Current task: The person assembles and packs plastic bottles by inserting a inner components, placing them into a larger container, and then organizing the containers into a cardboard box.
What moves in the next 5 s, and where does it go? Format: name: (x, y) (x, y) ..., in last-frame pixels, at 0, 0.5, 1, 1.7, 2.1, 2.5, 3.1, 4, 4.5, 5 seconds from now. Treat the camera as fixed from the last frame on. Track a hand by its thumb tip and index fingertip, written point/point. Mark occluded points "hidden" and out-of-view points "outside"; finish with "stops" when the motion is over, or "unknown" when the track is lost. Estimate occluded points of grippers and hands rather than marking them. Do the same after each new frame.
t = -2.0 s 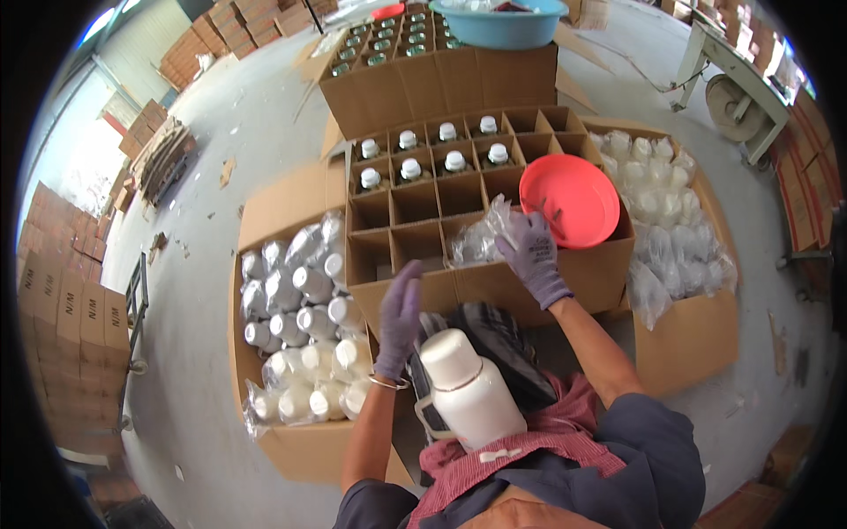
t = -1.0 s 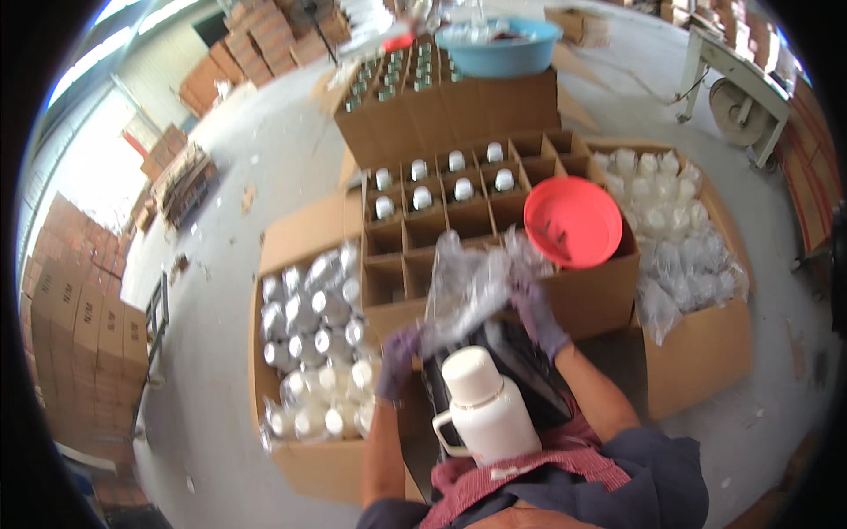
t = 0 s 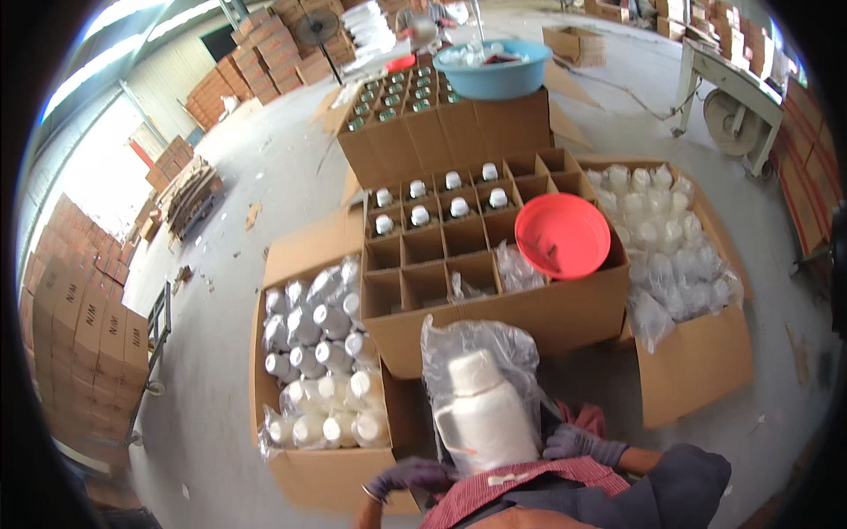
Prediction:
cream thermos jug: (483, 414) (463, 426) (424, 409) (280, 392) (282, 394) (276, 398) stops
clear plastic bag: (479, 370) (457, 414) (432, 407) (279, 392) (277, 390) (276, 398) stops
pale grey thermos body: (282, 368) (282, 368) (282, 368) (282, 368) (282, 368) (282, 368) (308, 380) (366, 327) (474, 384) (489, 419)
pale grey cup lid: (274, 364) (274, 364) (274, 364) (274, 364) (274, 364) (274, 364) (301, 376) (482, 235) (564, 231) (564, 231)
round thermos base cap: hidden hidden hidden hidden hidden hidden hidden hidden (465, 326) (483, 374)
left hand: (434, 478)/(445, 474) (432, 447)/(433, 443) (436, 460)/(452, 451) (313, 410)/(317, 405) (304, 410)/(305, 412) (262, 363)/(264, 365) (297, 389)/(295, 391) (368, 370)/(361, 366) (432, 373)/(439, 362) (459, 389)/(466, 374)
right hand: (550, 455)/(546, 452) (552, 461)/(550, 455) (476, 365)/(469, 367) (430, 380)/(417, 369) (403, 379)/(392, 369) (369, 338)/(357, 321) (375, 343)/(377, 333) (480, 258)/(493, 217) (473, 337)/(478, 316) (490, 408)/(493, 397)

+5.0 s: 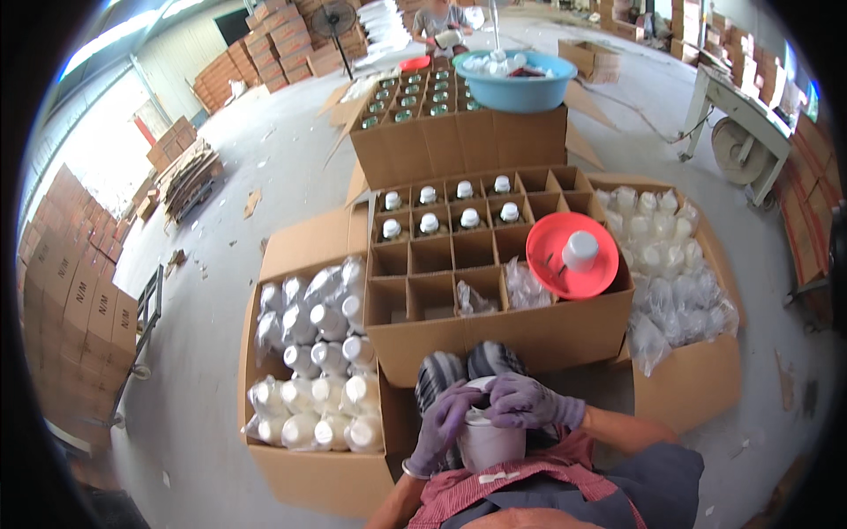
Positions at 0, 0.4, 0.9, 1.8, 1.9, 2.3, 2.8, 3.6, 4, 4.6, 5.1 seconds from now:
pale grey thermos body: (491, 434) (516, 448) (519, 397) (485, 407) (466, 352) (472, 375) (481, 366) (479, 412) stops
round thermos base cap: (487, 389) (560, 438) (579, 391) (533, 419) (529, 337) (541, 360) (526, 342) (551, 260) stops
silver glass liner with white stopper: (508, 213) (508, 213) (508, 213) (508, 213) (508, 213) (508, 213) (508, 213) (508, 213) (514, 218) (475, 251) (452, 313)
left hand: (463, 403)/(470, 387) (475, 475)/(454, 438) (468, 412)/(453, 375) (433, 377)/(436, 364) (389, 360)/(403, 353) (380, 399)/(381, 359) (455, 387)/(452, 367) (478, 456)/(495, 447) (394, 394)/(405, 394) (459, 292)/(417, 242) (448, 339)/(408, 272)
right hand: (494, 424)/(497, 413) (557, 425)/(549, 413) (585, 362)/(548, 366) (539, 397)/(512, 318) (556, 341)/(537, 293) (552, 320)/(506, 334) (520, 398)/(504, 313) (513, 246)/(517, 221) (508, 227)/(511, 207) (540, 242)/(522, 240) (498, 341)/(486, 318)

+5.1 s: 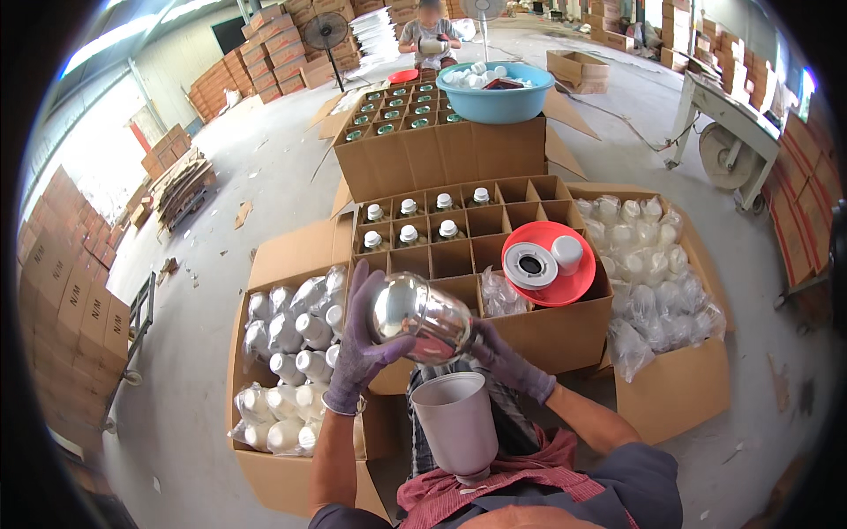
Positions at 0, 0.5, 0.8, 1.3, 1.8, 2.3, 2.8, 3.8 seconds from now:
pale grey thermos body: (455, 423) (432, 439) (418, 436) (414, 398) (404, 384) (465, 422) (461, 428) (461, 428)
round thermos base cap: (529, 266) (529, 266) (529, 266) (529, 266) (529, 266) (527, 264) (517, 267) (437, 322)
silver glass liner with white stopper: (421, 317) (379, 410) (394, 400) (430, 376) (473, 376) (460, 404) (451, 416) (451, 416)
left hand: (416, 343)/(379, 278) (386, 417)/(370, 388) (423, 464)/(410, 428) (446, 435)/(442, 410) (369, 401)/(368, 396) (470, 408)/(460, 399) (446, 349)/(444, 336) (400, 325)/(436, 312)
right hand: (470, 347)/(460, 325) (500, 447)/(495, 416) (458, 458)/(442, 404) (418, 415)/(406, 331) (460, 412)/(468, 352) (528, 296)/(526, 275) (509, 272)/(511, 251) (451, 342)/(429, 322)

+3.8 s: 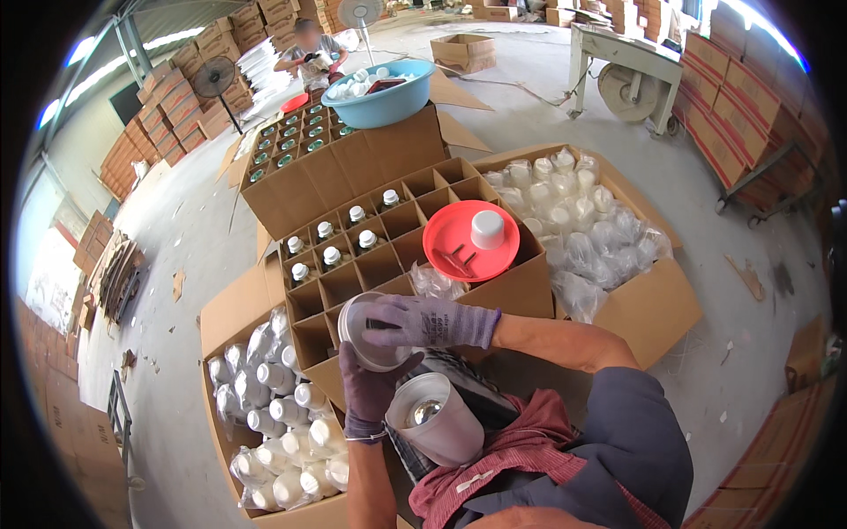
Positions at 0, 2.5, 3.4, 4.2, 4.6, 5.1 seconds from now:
pale grey thermos body: (435, 419) (435, 419) (453, 439) (471, 444) (466, 402) (460, 401)
round thermos base cap: (375, 331) (413, 360) (437, 411) (482, 414) (508, 379) (497, 372)
left hand: (341, 345)/(371, 321) (436, 398)/(448, 372) (456, 437)/(447, 400) (452, 445)/(451, 428) (435, 406)/(440, 392) (426, 395)/(432, 383)
right hand: (396, 346)/(367, 333) (424, 345)/(402, 354) (431, 408)/(405, 398) (478, 424)/(458, 411) (498, 344)/(480, 354) (483, 346)/(464, 327)

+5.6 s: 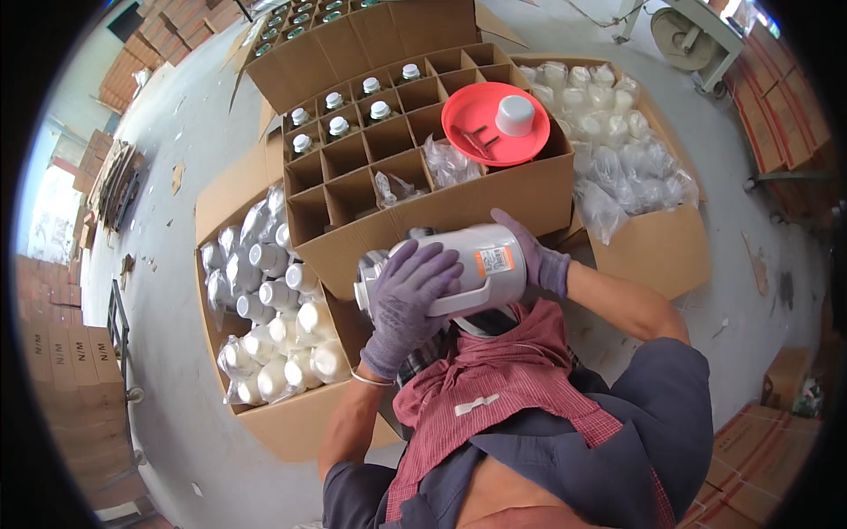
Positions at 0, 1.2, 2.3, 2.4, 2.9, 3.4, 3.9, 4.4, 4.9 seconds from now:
pale grey thermos body: (457, 271) (370, 283) (367, 273) (371, 270) (371, 288) (377, 277) (361, 296) (351, 198) (436, 297)
pale grey cup lid: (515, 115) (515, 115) (515, 115) (515, 115) (515, 115) (515, 115) (515, 115) (476, 127) (435, 217)
round thermos base cap: (516, 259) (391, 253) (416, 245) (418, 243) (409, 265) (423, 248) (347, 237) hidden hidden
red two-pronged wrench: (476, 139) hidden (435, 230) (439, 232) (435, 253) (428, 216) (449, 185) (467, 159) (482, 137)
left hand: (435, 283)/(440, 263) (319, 290)/(327, 283) (314, 275)/(322, 268) (311, 274)/(320, 266) (344, 272)/(348, 262) (318, 278)/(325, 270) (326, 320)/(321, 296) (365, 251)/(368, 237) (399, 266)/(392, 257)
right hand: (492, 208)/(459, 232) (472, 135)/(470, 124) (416, 222)/(414, 234) (421, 219)/(418, 227) (432, 258)/(424, 261) (415, 229)/(421, 233) (467, 135)/(470, 126) (474, 161)/(478, 95) (413, 197)/(404, 214)

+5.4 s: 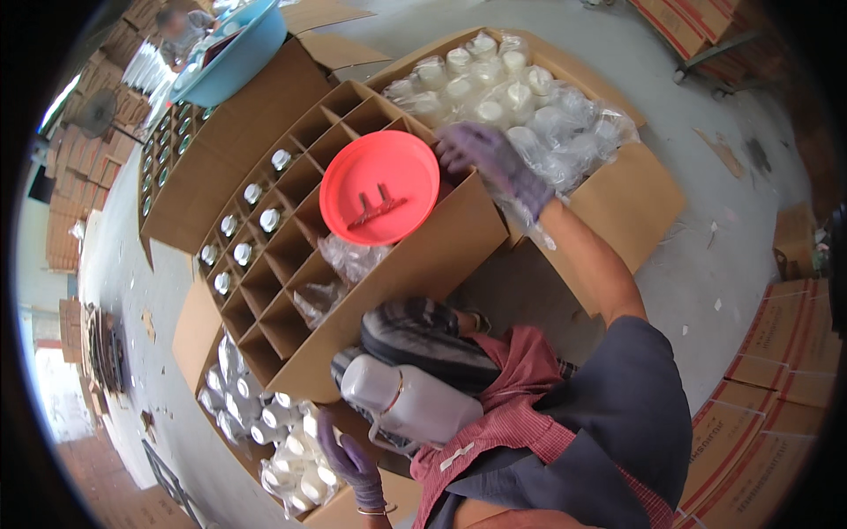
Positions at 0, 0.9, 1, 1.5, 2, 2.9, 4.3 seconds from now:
pale grey thermos body: (426, 407) (415, 402) (423, 402) (423, 402) (423, 402) (423, 402) (396, 385)
pale grey cup lid: (369, 384) (364, 379) (379, 375) (379, 375) (379, 375) (379, 375) (368, 431)
clear plastic bag: hidden (433, 100) (454, 91) (287, 98) (283, 304) (338, 343) (398, 371)
left hand: (354, 430)/(334, 411) (329, 373)/(331, 354) (307, 350)/(316, 333) (324, 165)/(285, 143) (244, 343)/(250, 327) (360, 407)/(365, 391) (386, 373)/(401, 351)
right hand: (453, 143)/(441, 144) (463, 72)/(460, 73) (460, 56)/(453, 56) (279, 39)/(266, 44) (335, 259)/(321, 241) (414, 323)/(411, 321) (414, 293)/(398, 304)

